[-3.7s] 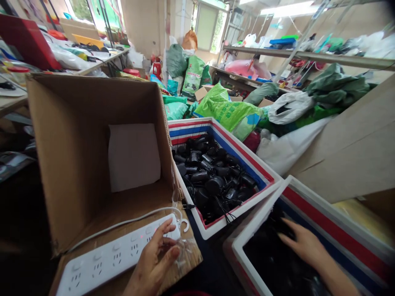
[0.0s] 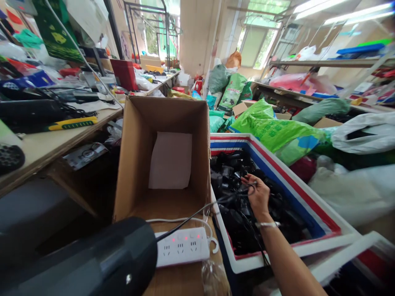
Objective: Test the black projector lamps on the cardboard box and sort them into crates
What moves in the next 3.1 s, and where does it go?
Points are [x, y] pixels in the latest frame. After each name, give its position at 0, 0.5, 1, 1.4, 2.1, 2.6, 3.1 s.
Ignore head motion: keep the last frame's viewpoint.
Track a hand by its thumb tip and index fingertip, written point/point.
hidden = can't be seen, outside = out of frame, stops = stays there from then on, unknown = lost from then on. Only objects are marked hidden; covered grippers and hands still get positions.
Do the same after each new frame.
black projector lamp: hidden hidden [113, 243] [116, 245] [125, 238] [127, 223] [176, 235]
right hand: [251, 177]/[249, 177] [253, 190]/[250, 194] [213, 232]/[213, 235] [197, 238]/[199, 236] [193, 235]/[194, 236] [191, 242]/[193, 243] [179, 249]/[193, 207]

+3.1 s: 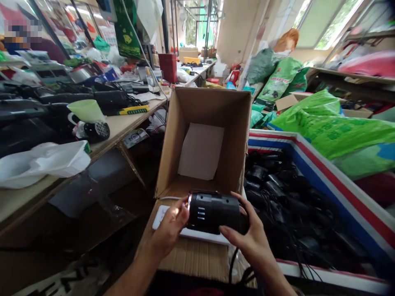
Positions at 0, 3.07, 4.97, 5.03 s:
black projector lamp: [215, 214] [190, 190] [221, 215] [220, 215]
left hand: [192, 206]/[197, 199] [181, 200]/[174, 194] [217, 251]/[215, 225] [214, 248]/[209, 221]
right hand: [218, 226]/[230, 195] [221, 225]/[220, 223] [228, 239]/[228, 210] [227, 238]/[229, 209]

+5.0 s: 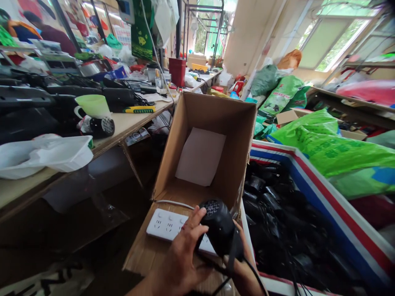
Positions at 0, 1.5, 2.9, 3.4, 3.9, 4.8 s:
black projector lamp: [219, 225] [221, 243] hidden hidden hidden hidden
black projector lamp: hidden hidden hidden [270, 195] [275, 266] [240, 248]
left hand: [211, 261]/[209, 231] [220, 264]/[218, 229] unknown
right hand: [226, 252]/[228, 220] [241, 272]/[221, 234] [270, 223]/[273, 227] [300, 197]/[295, 205] outside [227, 259]/[237, 239]

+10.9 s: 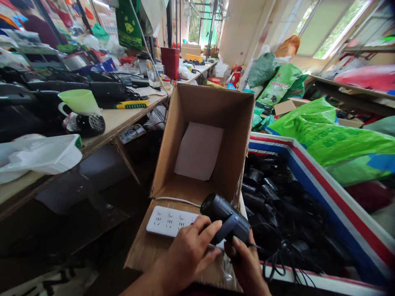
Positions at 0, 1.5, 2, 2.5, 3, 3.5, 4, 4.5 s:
black projector lamp: [226, 219] outside outside outside hidden hidden hidden hidden
black projector lamp: hidden [280, 234] [280, 234] [272, 233] [314, 259] hidden [286, 269] [292, 279]
left hand: [214, 248]/[221, 222] [236, 288]/[235, 236] [224, 253]/[218, 231] [211, 243]/[206, 226] [240, 256]/[231, 242] [254, 244]/[259, 244] [245, 271]/[238, 231] [238, 259]/[229, 230]
right hand: [236, 236]/[235, 219] outside unknown

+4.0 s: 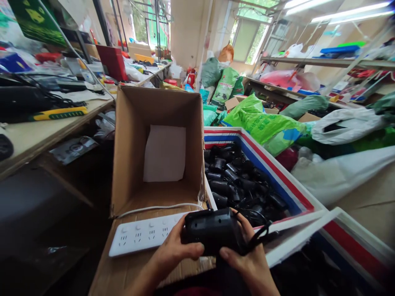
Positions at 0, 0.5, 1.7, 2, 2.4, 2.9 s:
black projector lamp: [213, 231] [214, 236] [167, 194] [159, 194] stops
left hand: [204, 249]/[201, 216] [199, 241]/[194, 218] [155, 211]/[146, 206] [147, 210]/[138, 205] [146, 210]/[140, 203] [148, 210]/[141, 202]
right hand: [219, 251]/[231, 212] [236, 244]/[238, 214] [204, 218]/[204, 225] [190, 214]/[189, 218] [191, 216]/[187, 219] [190, 217]/[188, 224]

